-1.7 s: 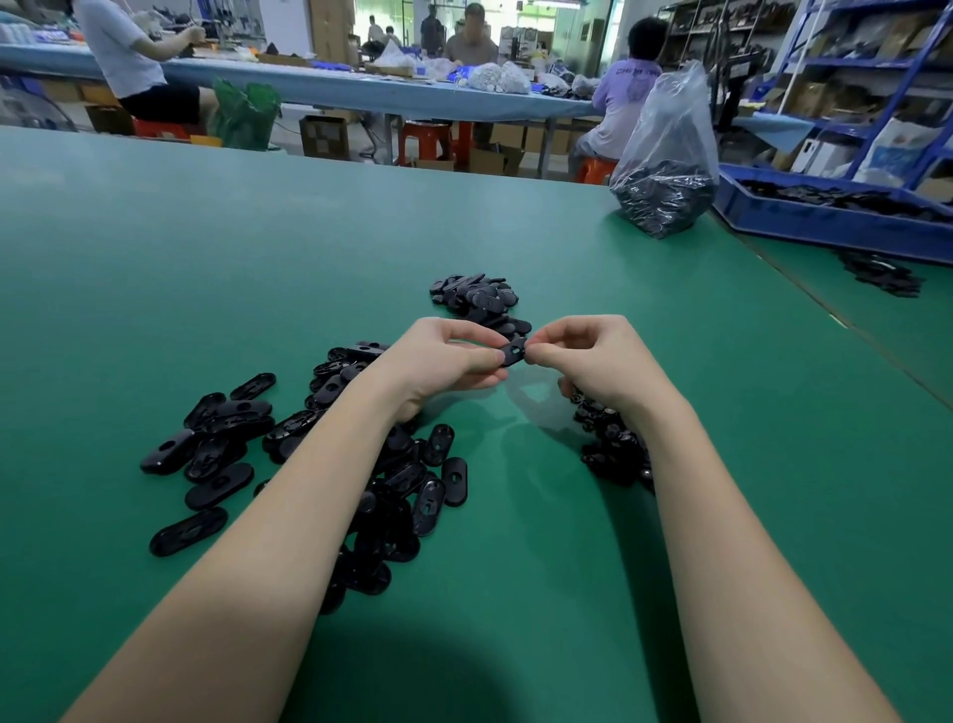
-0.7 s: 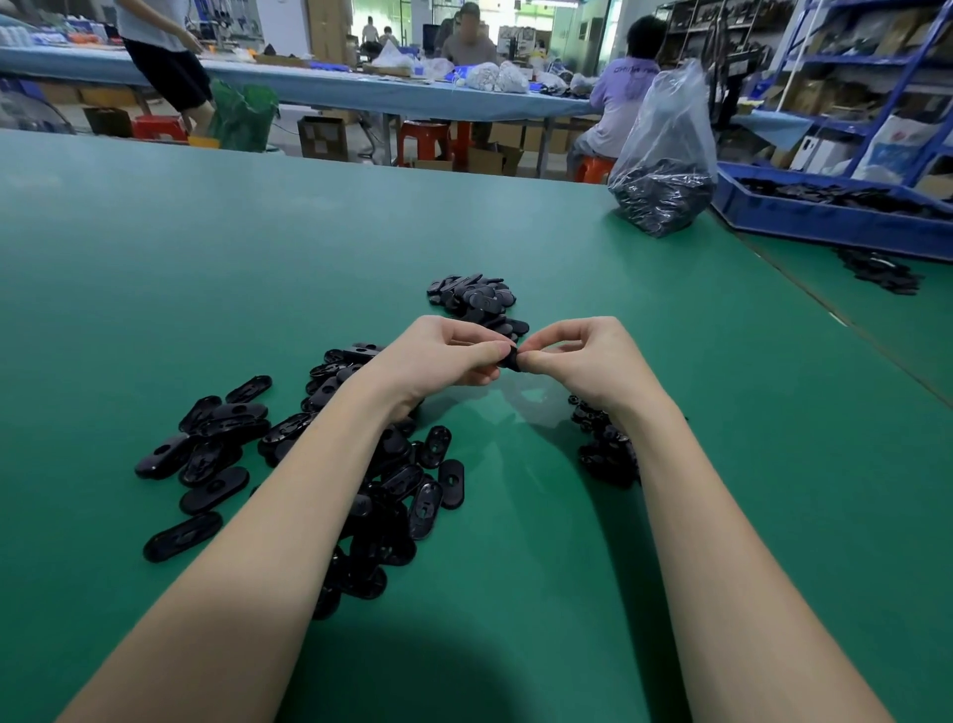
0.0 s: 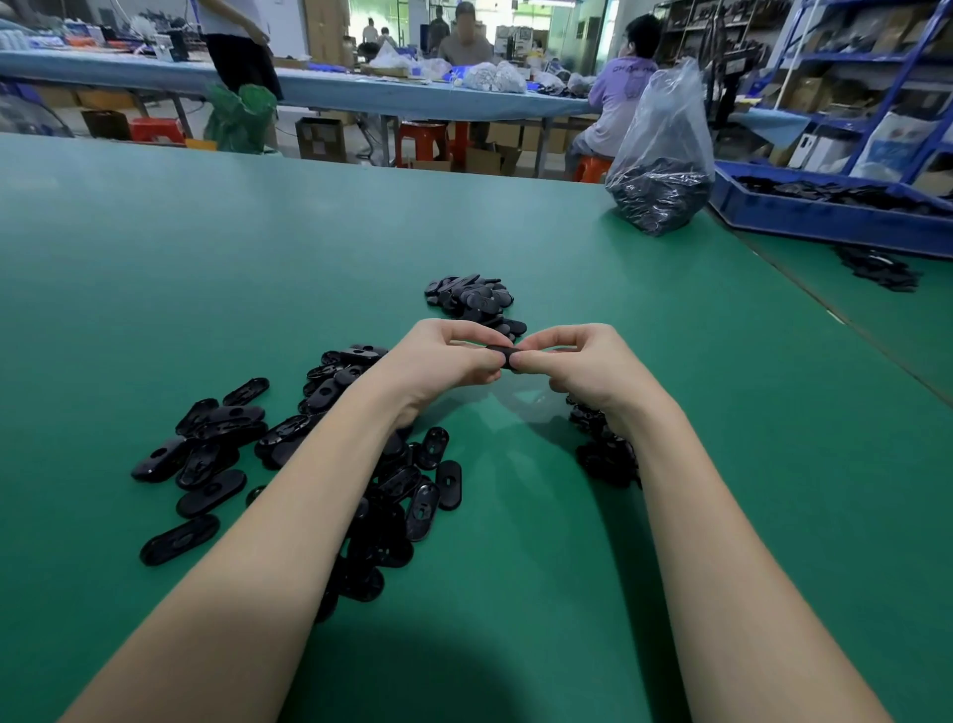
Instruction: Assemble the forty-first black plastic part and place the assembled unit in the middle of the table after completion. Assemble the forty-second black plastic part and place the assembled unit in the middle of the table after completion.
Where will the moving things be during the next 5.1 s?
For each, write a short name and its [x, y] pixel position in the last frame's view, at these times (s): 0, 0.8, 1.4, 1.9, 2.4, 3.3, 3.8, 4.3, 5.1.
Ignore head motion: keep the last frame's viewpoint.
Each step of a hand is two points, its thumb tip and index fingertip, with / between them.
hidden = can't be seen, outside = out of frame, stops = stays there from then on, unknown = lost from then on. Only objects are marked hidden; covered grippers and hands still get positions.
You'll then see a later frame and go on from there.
black oval plastic shell: [505, 353] [505, 355] [502, 349] [481, 288] hidden hidden hidden hidden hidden
black oval plastic shell: hidden hidden hidden hidden hidden hidden [495, 346] [499, 356] [520, 362]
left hand: [498, 365]/[508, 353] [505, 366]/[514, 353] [503, 362]/[510, 342] [490, 290]/[478, 287] [425, 323]/[413, 320] [448, 357]/[437, 343] [489, 327]/[495, 331] [484, 356]/[496, 345] [441, 369]/[456, 360]
right hand: [510, 357]/[516, 357] [512, 362]/[525, 365] [512, 359]/[523, 355] [522, 346]/[524, 349] [508, 350]/[505, 355] [505, 355]/[502, 363] [499, 359]/[504, 340] [508, 362]/[514, 353] [530, 355]/[530, 344]

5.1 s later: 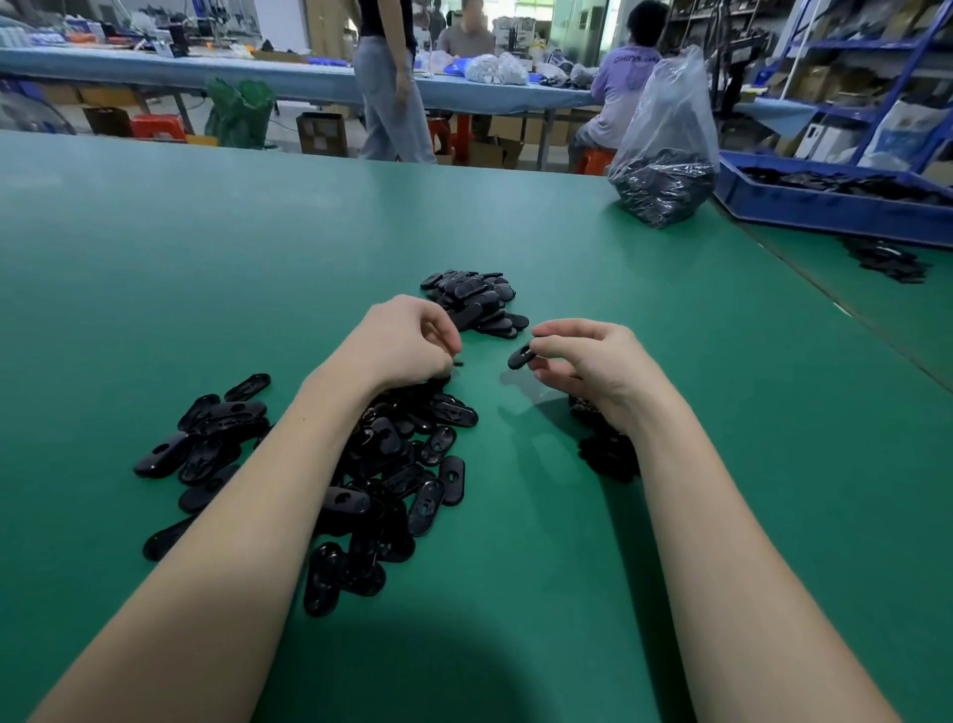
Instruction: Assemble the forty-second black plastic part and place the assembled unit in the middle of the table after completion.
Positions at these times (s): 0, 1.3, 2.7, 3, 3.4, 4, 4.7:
black oval plastic shell: [523, 356] [509, 338] [518, 345] [511, 344] stops
left hand: [443, 364]/[458, 354] [490, 355]/[502, 334] [510, 343]/[520, 334] [512, 347]/[515, 337] [506, 348]/[510, 337] [508, 352]/[508, 337] [509, 356]/[507, 341]
right hand: [533, 350]/[532, 338] [564, 362]/[556, 359] [519, 342]/[535, 338] [513, 346]/[530, 351] [520, 350]/[531, 352] [514, 345]/[527, 347] [511, 349]/[529, 349]

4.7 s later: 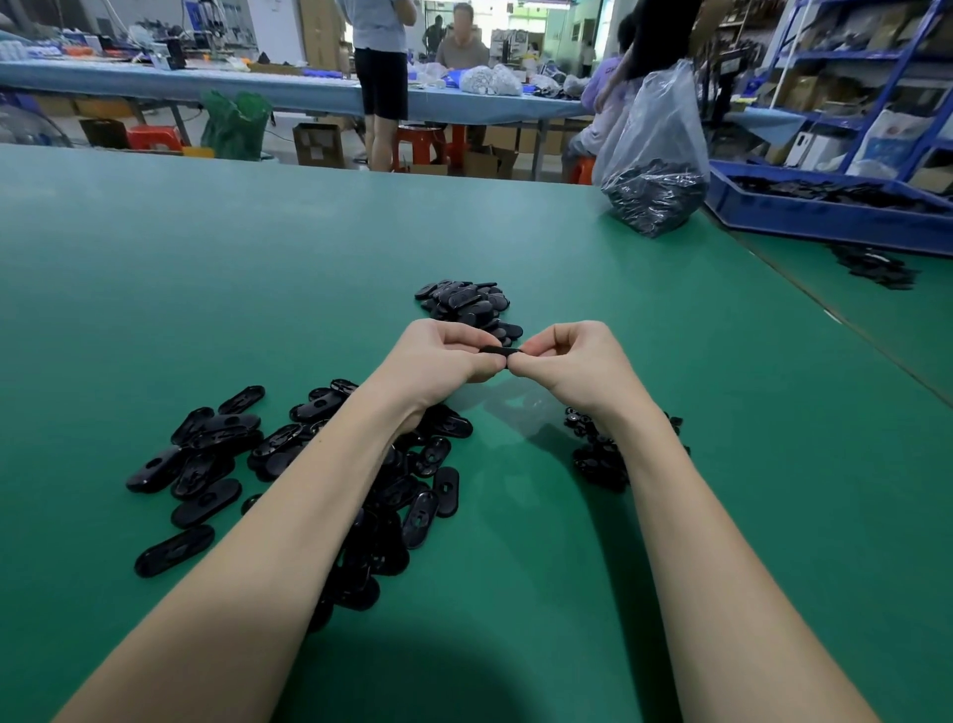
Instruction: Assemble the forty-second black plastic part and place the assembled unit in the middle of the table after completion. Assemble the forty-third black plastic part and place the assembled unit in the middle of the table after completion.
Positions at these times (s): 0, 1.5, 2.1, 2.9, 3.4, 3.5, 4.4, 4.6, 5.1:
black oval plastic shell: [499, 352] [498, 353] [496, 354] [491, 338] [468, 293] [454, 287] hidden hidden hidden
left hand: [503, 366]/[500, 351] [496, 368]/[500, 351] [496, 370]/[498, 352] [489, 347]/[483, 331] [478, 287]/[463, 293] [471, 281]/[458, 285] [507, 356]/[510, 348] [498, 362]/[503, 340] [501, 363]/[506, 340]
right hand: [505, 359]/[522, 359] [508, 366]/[514, 367] [504, 365]/[514, 369] [509, 341]/[514, 339] [499, 369]/[497, 373] [490, 376]/[489, 383] [528, 366]/[524, 346] [567, 404]/[564, 397] [550, 388]/[557, 385]

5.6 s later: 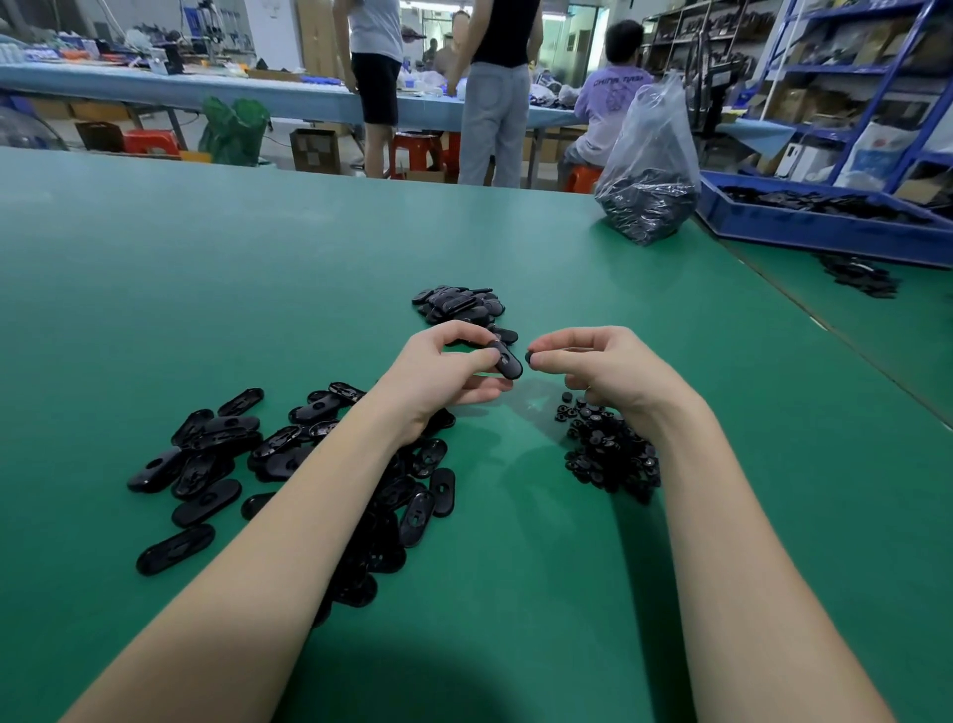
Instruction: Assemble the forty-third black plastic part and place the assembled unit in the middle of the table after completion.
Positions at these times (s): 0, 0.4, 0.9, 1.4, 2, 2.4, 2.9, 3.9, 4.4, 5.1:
black oval plastic shell: [505, 359] [508, 360] [511, 363] [511, 365] [499, 363] [500, 365] [499, 363] [499, 360] [496, 364] [466, 289]
left hand: [498, 357]/[498, 344] [497, 355]/[493, 351] [506, 362]/[503, 352] [503, 365]/[507, 353] [501, 377]/[500, 361] [501, 377]/[499, 362] [500, 379]/[498, 363] [498, 376]/[497, 359] [496, 378]/[494, 363] [476, 282]/[464, 282]
right hand: [527, 359]/[530, 356] [524, 358]/[518, 355] [516, 361]/[526, 354] [507, 360]/[526, 362] [508, 367]/[520, 371] [506, 367]/[522, 372] [509, 370]/[519, 374] [509, 370]/[519, 371] [502, 372]/[515, 373] [508, 360]/[507, 366]

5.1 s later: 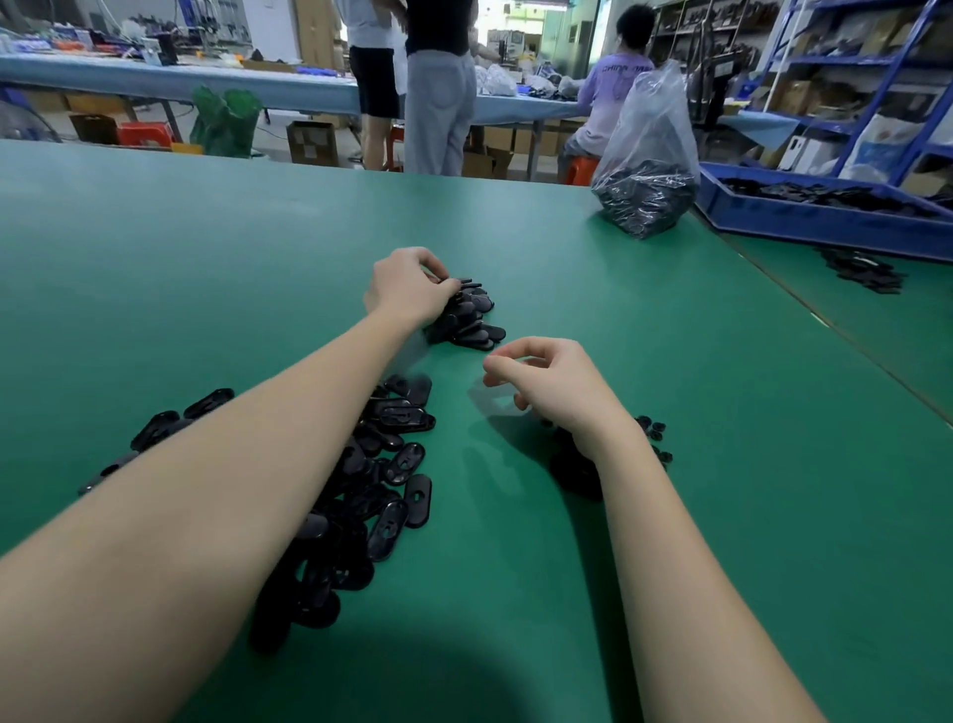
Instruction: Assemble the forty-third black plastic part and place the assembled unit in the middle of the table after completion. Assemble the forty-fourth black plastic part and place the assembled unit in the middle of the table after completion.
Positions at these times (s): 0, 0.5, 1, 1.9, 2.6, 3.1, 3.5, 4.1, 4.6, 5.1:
black oval plastic shell: hidden [421, 392] [463, 362] [479, 342] [491, 351] [484, 346] [488, 349] [477, 352] [479, 356] [479, 345]
left hand: [462, 277]/[449, 277] [434, 305]/[432, 314] [457, 330]/[463, 333] [462, 355]/[460, 342] [485, 346]/[493, 337] [478, 363]/[478, 333] [482, 369]/[489, 339] [476, 365]/[474, 347] [477, 372]/[479, 355] [474, 362]/[481, 337]
right hand: [492, 360]/[491, 366] [418, 387]/[427, 366] [462, 358]/[467, 344] [533, 363]/[535, 364] [491, 343]/[494, 340] [501, 349]/[503, 347] [499, 349]/[503, 348] [483, 354]/[502, 361] [491, 361]/[501, 364] [493, 350]/[501, 352]

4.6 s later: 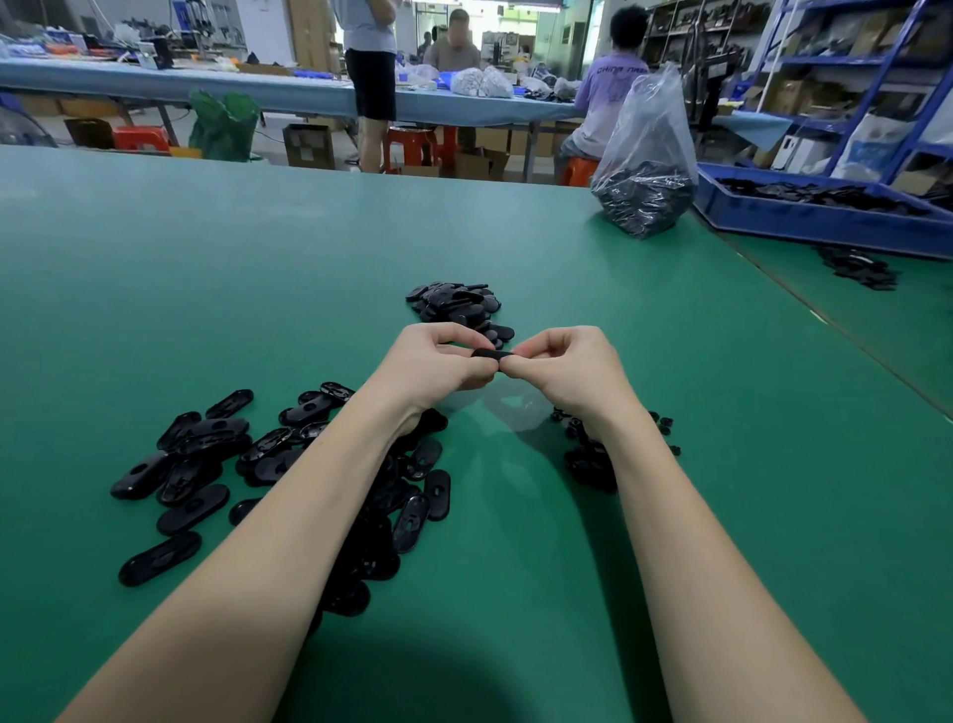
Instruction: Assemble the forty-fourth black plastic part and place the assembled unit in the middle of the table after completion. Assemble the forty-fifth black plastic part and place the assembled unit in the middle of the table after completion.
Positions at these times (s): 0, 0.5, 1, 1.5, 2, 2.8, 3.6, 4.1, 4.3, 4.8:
black oval plastic shell: [491, 355] [491, 345] [467, 294] hidden hidden hidden hidden hidden hidden hidden
black oval plastic shell: hidden hidden hidden hidden [455, 394] [497, 356] [495, 342] [501, 348] [504, 351] [496, 350]
left hand: [489, 371]/[491, 355] [486, 361]/[494, 337] [477, 291]/[464, 288] [467, 318]/[466, 318] [476, 324]/[480, 329] [492, 365]/[496, 338] [497, 357]/[492, 332] [500, 365]/[503, 339] [501, 363]/[508, 340] [498, 368]/[501, 344]
right hand: [502, 360]/[513, 363] [505, 349]/[513, 351] [503, 362]/[503, 365] [440, 401]/[449, 397] [464, 390]/[472, 381] [544, 412]/[549, 404] [517, 352]/[513, 350] [517, 350]/[517, 350] [519, 351]/[519, 349] [501, 350]/[519, 353]

